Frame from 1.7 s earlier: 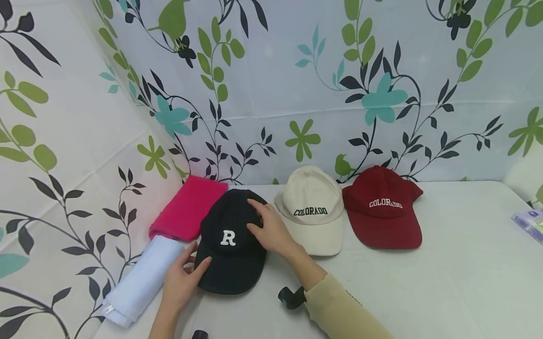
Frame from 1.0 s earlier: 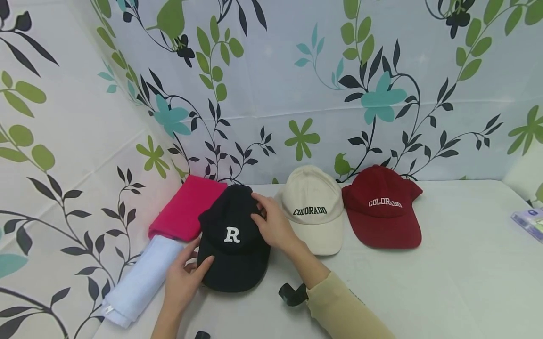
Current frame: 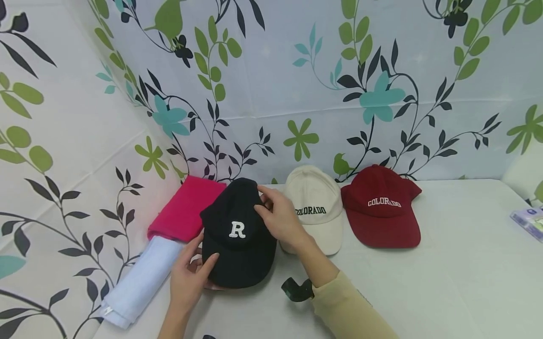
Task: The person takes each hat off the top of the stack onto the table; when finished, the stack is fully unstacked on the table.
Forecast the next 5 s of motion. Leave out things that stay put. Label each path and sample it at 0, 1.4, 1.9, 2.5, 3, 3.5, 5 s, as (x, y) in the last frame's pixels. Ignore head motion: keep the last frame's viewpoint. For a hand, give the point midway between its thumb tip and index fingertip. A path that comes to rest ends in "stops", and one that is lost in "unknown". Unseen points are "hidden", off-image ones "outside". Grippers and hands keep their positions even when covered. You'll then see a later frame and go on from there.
black cap with white R: (238, 233) (275, 227) (299, 215) (331, 202) (350, 196) (371, 190) (441, 188)
left hand: (208, 242) (240, 235) (265, 225) (297, 214) (315, 210) (334, 204) (402, 201)
right hand: (252, 197) (289, 189) (314, 175) (346, 162) (365, 157) (387, 150) (459, 149)

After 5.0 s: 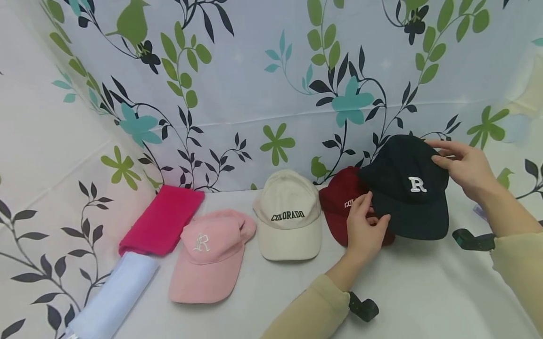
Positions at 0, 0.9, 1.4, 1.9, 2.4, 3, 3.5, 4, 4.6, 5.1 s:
black cap with white R: (410, 186) (429, 188) (429, 199) (427, 201) stops
left hand: (374, 201) (399, 204) (406, 214) (404, 216) (399, 212) (388, 207) (379, 209) (359, 211) (327, 216) (304, 222)
right hand: (424, 149) (441, 151) (441, 167) (437, 171) (435, 164) (430, 171) (421, 188) (415, 207) (413, 207) (413, 202)

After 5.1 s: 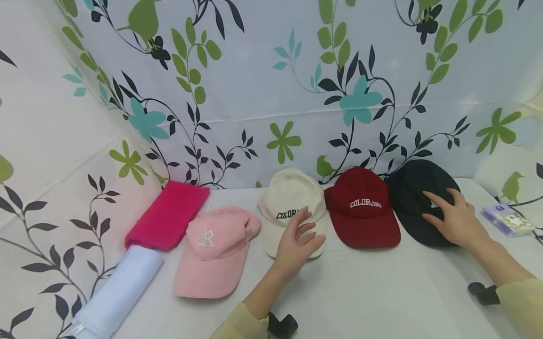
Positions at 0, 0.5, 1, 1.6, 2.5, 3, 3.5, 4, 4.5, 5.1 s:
left hand: (310, 221) (296, 223) (280, 222) (260, 224) (217, 239) (195, 245) (184, 247) (179, 253) (176, 257) (176, 262)
right hand: (420, 203) (418, 202) (418, 196) (381, 184) (301, 188) (263, 197) (243, 201) (231, 210) (232, 217) (233, 219)

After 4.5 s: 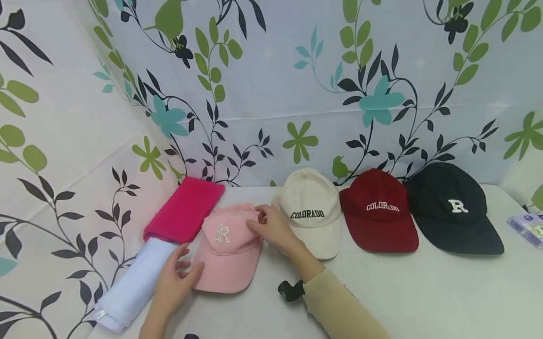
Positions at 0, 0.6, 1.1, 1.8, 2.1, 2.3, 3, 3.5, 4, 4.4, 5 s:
pink cap with white R: (230, 248) (230, 248) (231, 248) (235, 242) (236, 241) (236, 240) (238, 229) (239, 223) (238, 212) (244, 211) (246, 214)
left hand: (192, 251) (192, 257) (194, 256) (203, 254) (204, 253) (205, 252) (207, 242) (208, 236) (209, 226) (216, 223) (219, 225)
right hand: (247, 215) (248, 217) (248, 213) (253, 204) (254, 203) (255, 202) (256, 193) (257, 188) (256, 178) (262, 178) (260, 185)

